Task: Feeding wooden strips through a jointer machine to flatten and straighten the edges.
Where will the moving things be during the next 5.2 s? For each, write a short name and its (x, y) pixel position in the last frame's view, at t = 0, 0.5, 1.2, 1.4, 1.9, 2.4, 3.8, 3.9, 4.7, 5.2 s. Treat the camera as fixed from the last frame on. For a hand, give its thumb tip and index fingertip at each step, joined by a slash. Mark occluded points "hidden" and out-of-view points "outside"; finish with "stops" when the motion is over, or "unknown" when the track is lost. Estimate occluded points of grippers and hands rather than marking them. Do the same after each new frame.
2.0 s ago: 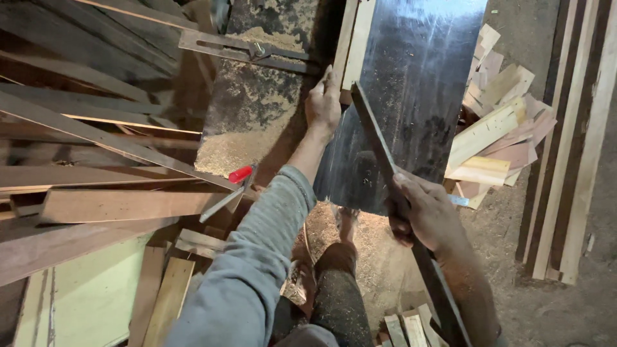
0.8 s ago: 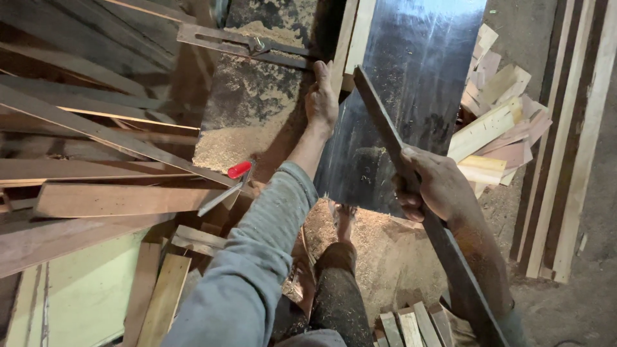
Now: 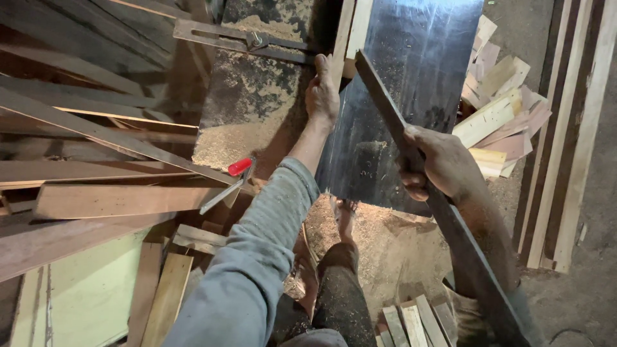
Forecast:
dark notched wooden push stick: (434, 198) (437, 195) (443, 187) (443, 185) (442, 179) (443, 169) (452, 133) (453, 128) (466, 41) (454, 37)
pale grooved wooden plank: (360, 27) (359, 26) (360, 22) (361, 19) (362, 15) outside outside outside outside outside
left hand: (320, 58)/(333, 57) (320, 60)/(331, 53) (322, 57)/(333, 56) (322, 57)/(333, 56) (329, 52)/(334, 66) (329, 52)/(336, 62) (334, 51)/(346, 85) (336, 51)/(347, 83) (329, 55)/(331, 52) (340, 52)/(332, 48)
right hand: (405, 133)/(410, 154) (406, 125)/(411, 150) (409, 115)/(414, 135) (408, 113)/(416, 132) (404, 108)/(407, 125) (410, 99)/(416, 118) (412, 63)/(410, 85) (420, 56)/(417, 77) outside/(444, 16) outside

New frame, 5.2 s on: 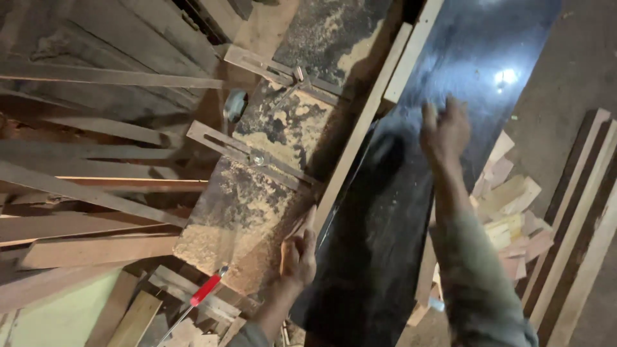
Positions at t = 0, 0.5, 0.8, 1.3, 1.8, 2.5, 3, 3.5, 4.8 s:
pale grooved wooden plank: (415, 46) (449, 37) (485, 151) outside (308, 316) (296, 301) (307, 271) (310, 262) (319, 240)
left hand: (310, 230)/(313, 206) (312, 234)/(313, 208) (297, 243)/(303, 213) outside outside outside outside/(270, 333) outside/(276, 325) outside/(279, 333)
right hand: (427, 105)/(448, 96) (460, 69)/(455, 50) (536, 194)/(521, 172) outside (288, 331)/(310, 313) (302, 299)/(298, 314) (313, 265)/(324, 251) (323, 244)/(326, 235) (308, 262)/(312, 251)

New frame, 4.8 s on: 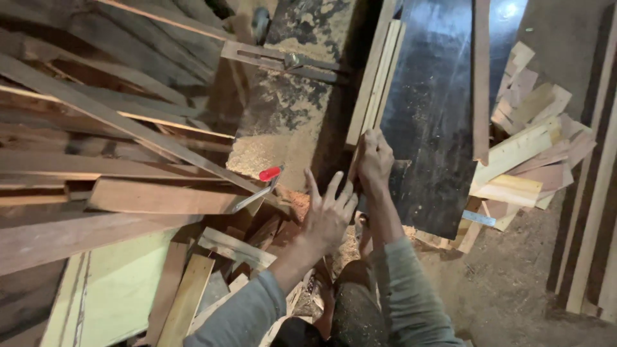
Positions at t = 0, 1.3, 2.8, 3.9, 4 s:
dark notched wooden push stick: (481, 67) (481, 67) (476, 74) (456, 86) (454, 88)
pale grooved wooden plank: (378, 101) (387, 78) (393, 71) (392, 59) (391, 58)
left hand: (355, 214)/(355, 197) (351, 179)/(354, 170) (368, 148)/(376, 118) (377, 129)/(388, 89) (379, 130)/(388, 88)
right hand: (369, 130)/(369, 130) (373, 125)/(375, 124) (457, 146)/(462, 151) (440, 141)/(461, 129) (440, 142)/(460, 130)

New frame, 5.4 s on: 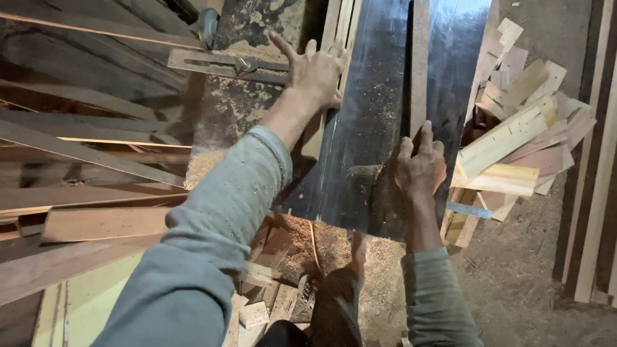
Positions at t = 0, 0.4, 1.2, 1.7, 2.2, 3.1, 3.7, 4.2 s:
dark notched wooden push stick: (419, 79) (418, 79) (416, 86) (415, 84) (412, 86) (405, 92) (391, 110) (375, 115)
pale grooved wooden plank: (346, 29) (347, 22) (347, 16) (346, 9) (346, 7) outside outside outside
left hand: (345, 106)/(350, 48) (345, 88)/(349, 34) (349, 81)/(350, 24) (350, 72)/(350, 20) (348, 67)/(349, 14) (352, 40)/outside outside outside
right hand: (410, 139)/(430, 122) (410, 138)/(430, 121) (409, 137)/(428, 120) (407, 137)/(426, 120) (405, 134)/(425, 117) (405, 133)/(423, 116) (406, 128)/(420, 114) (404, 130)/(424, 111)

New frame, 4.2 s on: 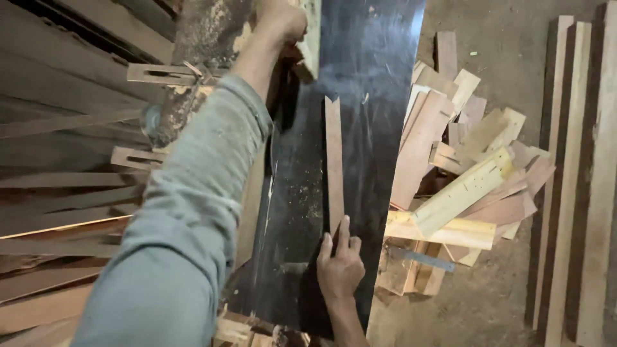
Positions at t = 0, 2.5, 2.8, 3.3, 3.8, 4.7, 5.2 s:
dark notched wooden push stick: (335, 173) (331, 214) stops
pale grooved wooden plank: (307, 29) (465, 185) stops
pale plain wooden plank: hidden (394, 261) (391, 262) (389, 258) (404, 275) outside outside
metal try square: (419, 258) (419, 258) (419, 258) (419, 260) (422, 263) outside outside
left hand: (296, 22)/(291, 15) (304, 336)/(302, 318) (351, 318)/(348, 304) (396, 263)/(401, 250) (398, 270)/(402, 258) outside outside
right hand: (328, 234)/(347, 215) (392, 284)/(403, 282) (388, 272)/(403, 275) (390, 268)/(392, 276) (400, 294)/(406, 294) outside outside/(447, 346)

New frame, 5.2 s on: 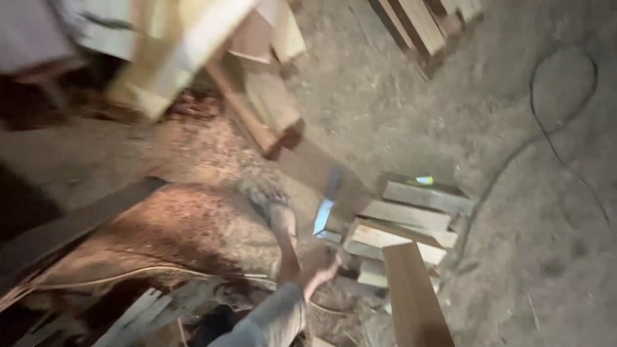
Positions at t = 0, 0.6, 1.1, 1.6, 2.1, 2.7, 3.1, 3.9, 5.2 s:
pale plain wooden plank: (416, 299) (244, 308) outside hidden outside outside hidden hidden hidden
left hand: (341, 252)/(332, 269) outside unknown
right hand: (280, 176)/(286, 172) outside/(354, 345) outside unknown

